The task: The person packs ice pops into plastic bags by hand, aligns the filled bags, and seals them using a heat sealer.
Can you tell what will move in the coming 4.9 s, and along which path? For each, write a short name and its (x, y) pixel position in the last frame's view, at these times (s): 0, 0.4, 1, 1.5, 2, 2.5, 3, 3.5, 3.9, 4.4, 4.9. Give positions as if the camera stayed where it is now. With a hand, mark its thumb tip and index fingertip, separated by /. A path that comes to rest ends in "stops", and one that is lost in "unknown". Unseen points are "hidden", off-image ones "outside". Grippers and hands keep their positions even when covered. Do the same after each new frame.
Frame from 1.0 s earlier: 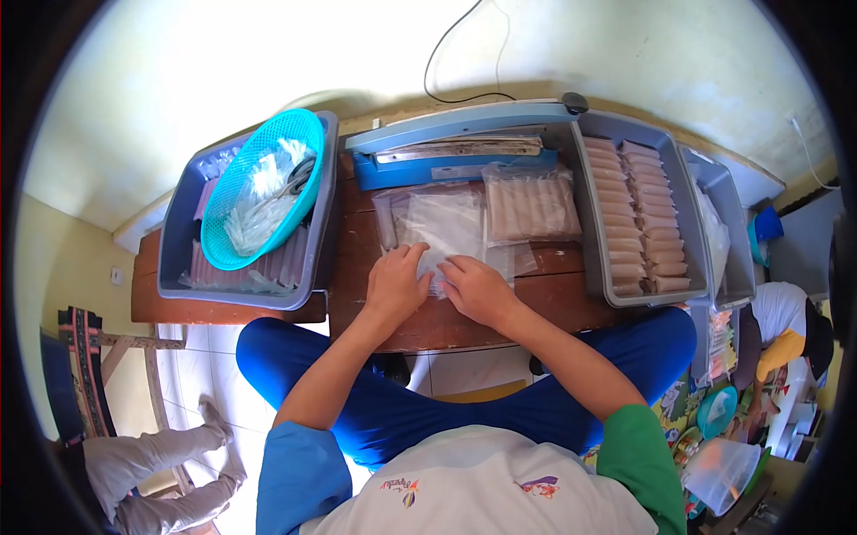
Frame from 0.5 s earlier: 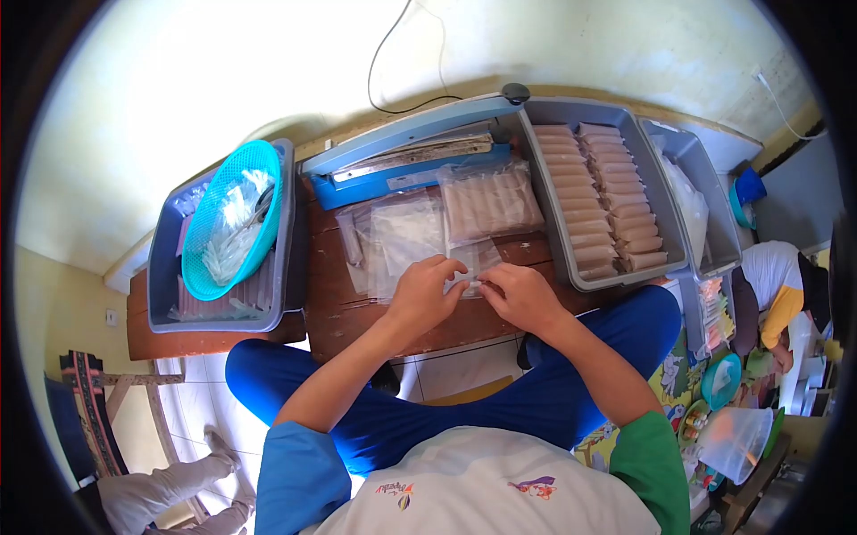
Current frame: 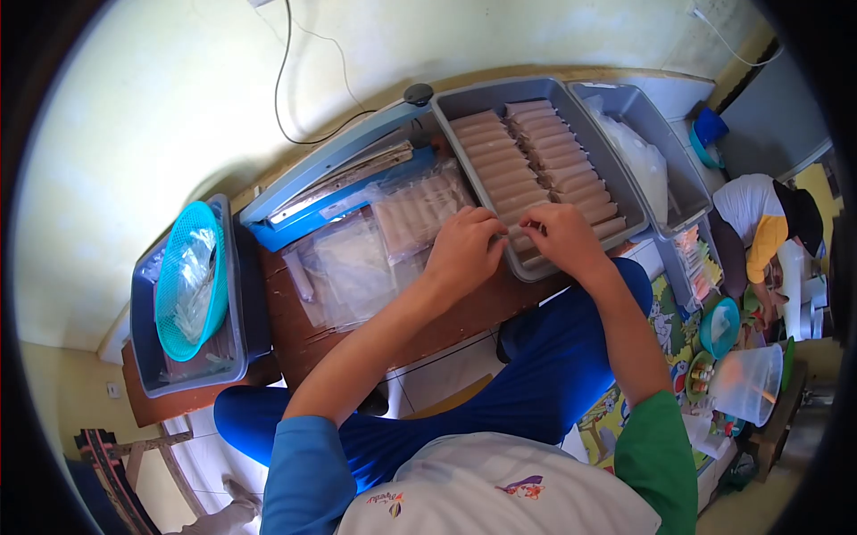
pinkish-brown ice pop: hidden hidden (546, 225) (487, 203) (391, 272) (350, 311) (348, 325) (329, 309) (324, 303) (319, 288) (313, 281)
left hand: (503, 241)/(502, 233) (515, 238)/(521, 234) (535, 241)/(522, 234) (489, 239)/(478, 222) (387, 304)/(375, 276) (332, 324)/(317, 305) (324, 310)/(317, 306) (314, 308)/(310, 310) stops
right hand: (527, 229)/(525, 225) (547, 229)/(540, 230) (561, 228)/(549, 213) (495, 228)/(483, 196) (405, 290)/(386, 266) (374, 325)/(361, 321) (374, 338)/(367, 337) (342, 325)/(333, 315) (340, 319)/(322, 300) (329, 305)/(318, 287) (321, 290)/(309, 271)

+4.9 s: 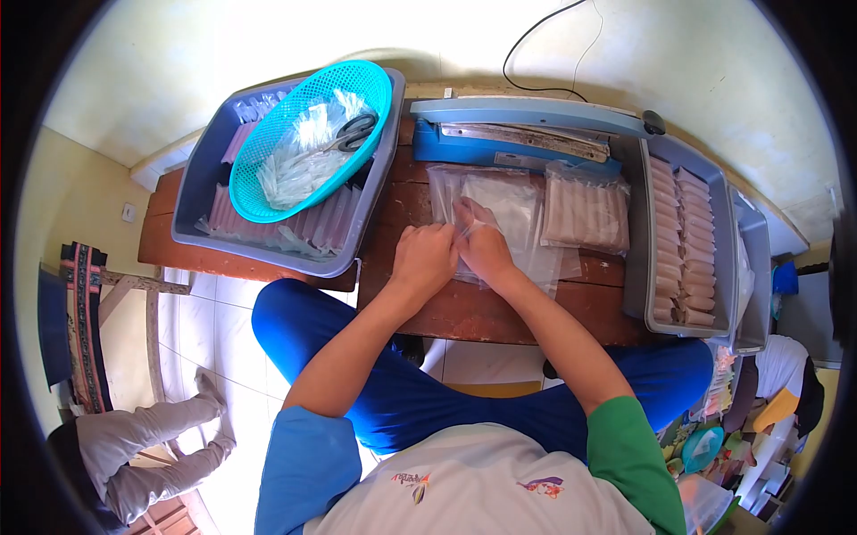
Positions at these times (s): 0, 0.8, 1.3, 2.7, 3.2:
pinkish-brown ice pop: (461, 215) (456, 208) (451, 201) (467, 196) (467, 196)
left hand: (454, 244)/(447, 244) (454, 245)/(450, 243) (453, 245)/(451, 245) (624, 286)/(624, 279) (657, 282)/(660, 276)
right hand: (460, 228)/(457, 203) (457, 231)/(451, 196) (452, 231)/(449, 196) (649, 297)/(649, 291) (681, 292)/(675, 283)

